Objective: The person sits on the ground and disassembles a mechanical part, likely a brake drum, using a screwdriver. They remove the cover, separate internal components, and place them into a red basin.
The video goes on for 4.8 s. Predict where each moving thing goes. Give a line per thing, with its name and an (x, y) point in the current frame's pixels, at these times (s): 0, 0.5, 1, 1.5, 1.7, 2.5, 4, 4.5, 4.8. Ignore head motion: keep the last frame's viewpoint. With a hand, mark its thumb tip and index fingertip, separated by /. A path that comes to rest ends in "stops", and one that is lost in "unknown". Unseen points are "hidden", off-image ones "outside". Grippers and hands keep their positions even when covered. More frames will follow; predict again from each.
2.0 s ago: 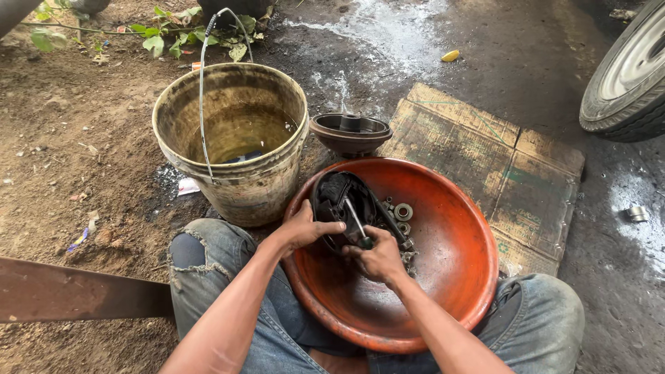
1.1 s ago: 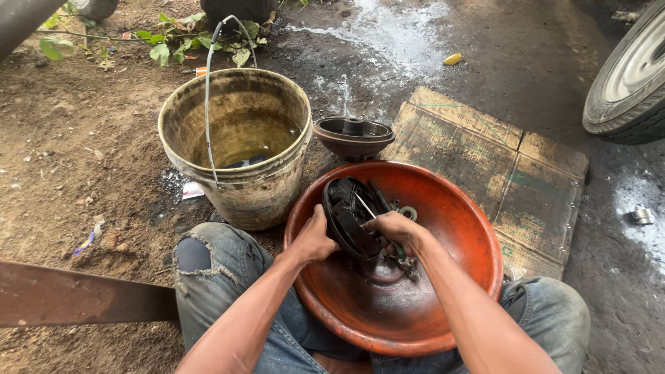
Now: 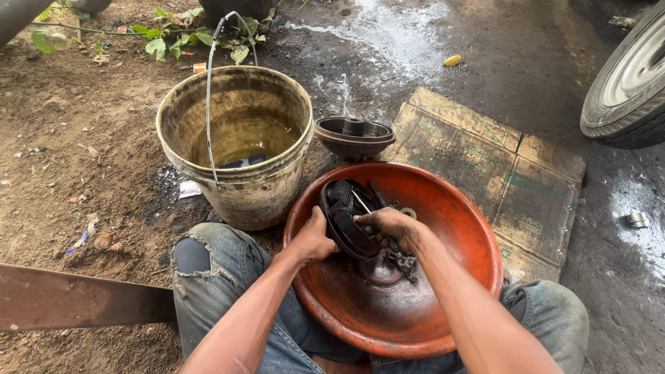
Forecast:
black round brake backing plate assembly: (350, 218) (350, 224) (359, 229) (356, 230) (354, 228) (360, 240) (371, 252) (356, 237) (351, 234)
green-handled screwdriver: (371, 214) (390, 217) (415, 233) (412, 239) (413, 240) (423, 234) (394, 245) (382, 242) (376, 235)
left hand: (341, 246)/(312, 206) (329, 260)/(321, 247) (381, 254)/(364, 210) (333, 211)/(318, 198) (347, 196)/(336, 180) (393, 185)/(365, 192) (360, 221)/(346, 234) (348, 222)/(323, 231) (347, 214)/(323, 225)
right hand: (357, 218)/(367, 230) (376, 232)/(382, 234) (401, 244)/(402, 245) (415, 261)/(416, 237) (415, 263)/(423, 238) (418, 243)/(419, 232) (397, 256)/(393, 240) (388, 254)/(380, 233) (383, 247)/(377, 230)

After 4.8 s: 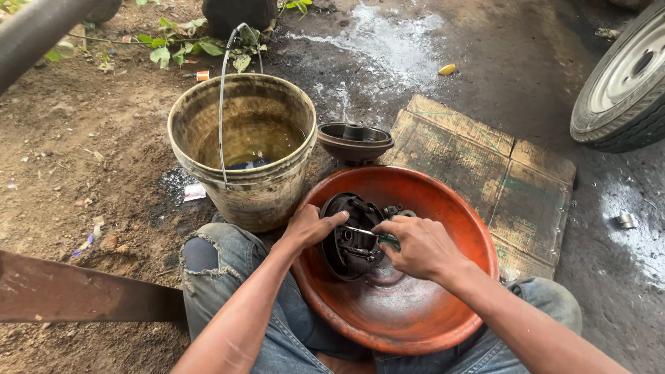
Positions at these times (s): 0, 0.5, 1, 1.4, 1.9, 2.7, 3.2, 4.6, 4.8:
green-handled screwdriver: (376, 235) (371, 229) (378, 230) (377, 230) (372, 238) (365, 250) (362, 255) (363, 204) (350, 204)
left hand: (347, 216)/(323, 227) (346, 216)/(316, 226) (350, 216)/(321, 225) (351, 216)/(324, 230) (348, 211)/(328, 228) (350, 215)/(331, 231) (353, 218)/(337, 231) stops
right hand: (383, 246)/(377, 230) (382, 240)/(373, 229) (390, 240)/(380, 228) (391, 240)/(378, 228) (373, 260)/(376, 235) (363, 254)/(362, 254) (362, 258)/(360, 266) (357, 248)/(363, 198) (353, 245)/(349, 198)

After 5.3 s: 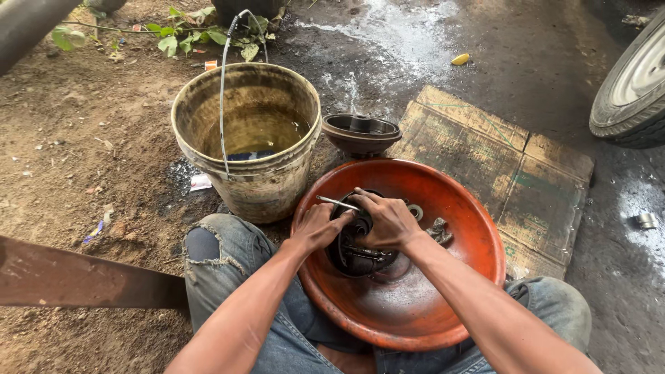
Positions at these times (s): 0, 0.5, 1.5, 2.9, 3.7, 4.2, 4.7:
green-handled screwdriver: (351, 207) (351, 213) (383, 249) (366, 255) (352, 253) (369, 259) (379, 250)
left hand: (352, 214)/(341, 218) (354, 213)/(342, 219) (342, 227)/(335, 228) (346, 224)/(333, 234) (344, 223)/(325, 231) (345, 224)/(327, 232) (348, 217)/(327, 216)
right hand: (357, 236)/(352, 196) (364, 216)/(359, 201) (384, 258)/(383, 246) (364, 258)/(368, 249) (352, 253)/(364, 263) (372, 264)/(371, 269) (380, 259)/(389, 255)

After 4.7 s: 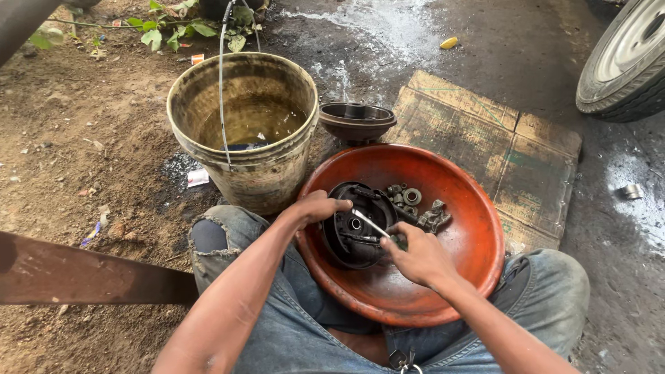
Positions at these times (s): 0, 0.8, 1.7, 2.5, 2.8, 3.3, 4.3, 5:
green-handled screwdriver: (383, 234) (366, 191) (385, 190) (377, 209) (367, 198) (362, 208) (379, 229) (369, 227)
left hand: (350, 205)/(328, 206) (353, 198)/(336, 208) (347, 195)/(335, 210) (343, 229)/(331, 206) (343, 231)/(332, 206) (343, 232)/(341, 213) (349, 206)/(331, 210) (346, 204)/(326, 206)
right hand: (385, 243)/(393, 239) (350, 206)/(351, 196) (375, 212)/(383, 197) (384, 215)/(378, 205) (382, 201)/(372, 193) (363, 212)/(370, 219) (377, 230)/(380, 223) (366, 230)/(371, 226)

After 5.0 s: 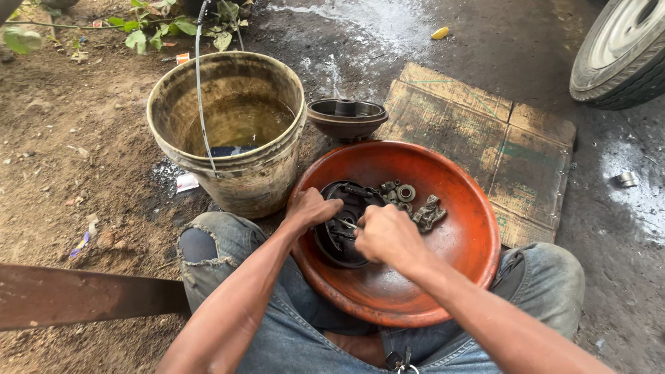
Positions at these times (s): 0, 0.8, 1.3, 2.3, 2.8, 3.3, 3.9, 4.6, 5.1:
green-handled screwdriver: (362, 230) (353, 237) (351, 236) (336, 238) (359, 232) (381, 208) (362, 218) (369, 214) (439, 213)
left hand: (339, 205)/(319, 208) (335, 209)/(322, 220) (335, 207)/(324, 217) (338, 207)/(325, 224) (343, 206)/(323, 209) (336, 228)/(333, 213) (331, 229)/(328, 208) (333, 228)/(323, 206) (341, 226)/(330, 206)
right hand: (359, 232)/(364, 228) (356, 238)/(360, 233) (356, 240)/(358, 249) (332, 250)/(335, 253) (361, 246)/(367, 243) (359, 222)/(365, 221) (342, 220)/(346, 216) (353, 217)/(350, 217) (425, 228)/(436, 227)

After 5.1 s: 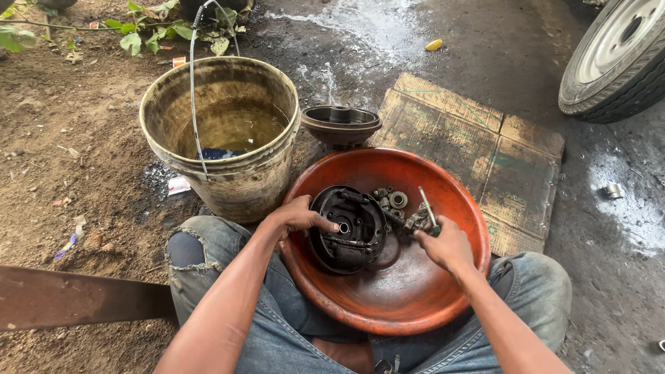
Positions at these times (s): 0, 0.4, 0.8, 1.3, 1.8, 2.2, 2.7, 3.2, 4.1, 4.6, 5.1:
black round brake backing plate assembly: (346, 229) (348, 225) (360, 228) (374, 225) (357, 224) (358, 223) (361, 221) (363, 223) (351, 218) (360, 228) (361, 227)
green-handled screwdriver: (432, 219) (398, 207) (400, 193) (419, 215) (412, 237) (401, 258) (377, 263) (376, 261) (368, 266) (369, 263) (393, 269)
left hand: (334, 231)/(323, 211) (334, 228)/(322, 201) (351, 206)/(367, 187) (348, 213)/(321, 195) (339, 224)/(318, 214) (337, 228)/(299, 214) (340, 241)/(317, 209) (341, 245)/(327, 214) (330, 220)/(303, 212) (331, 226)/(305, 219) (336, 228)/(316, 217)
right hand: (418, 234)/(429, 233) (388, 221)/(392, 217) (388, 216)/(389, 188) (400, 219)/(409, 232) (399, 239)/(406, 246) (401, 266)/(399, 259) (378, 265)/(381, 264) (372, 263)/(377, 259) (370, 274)/(370, 264) (377, 270)/(370, 244) (394, 275)/(396, 268)

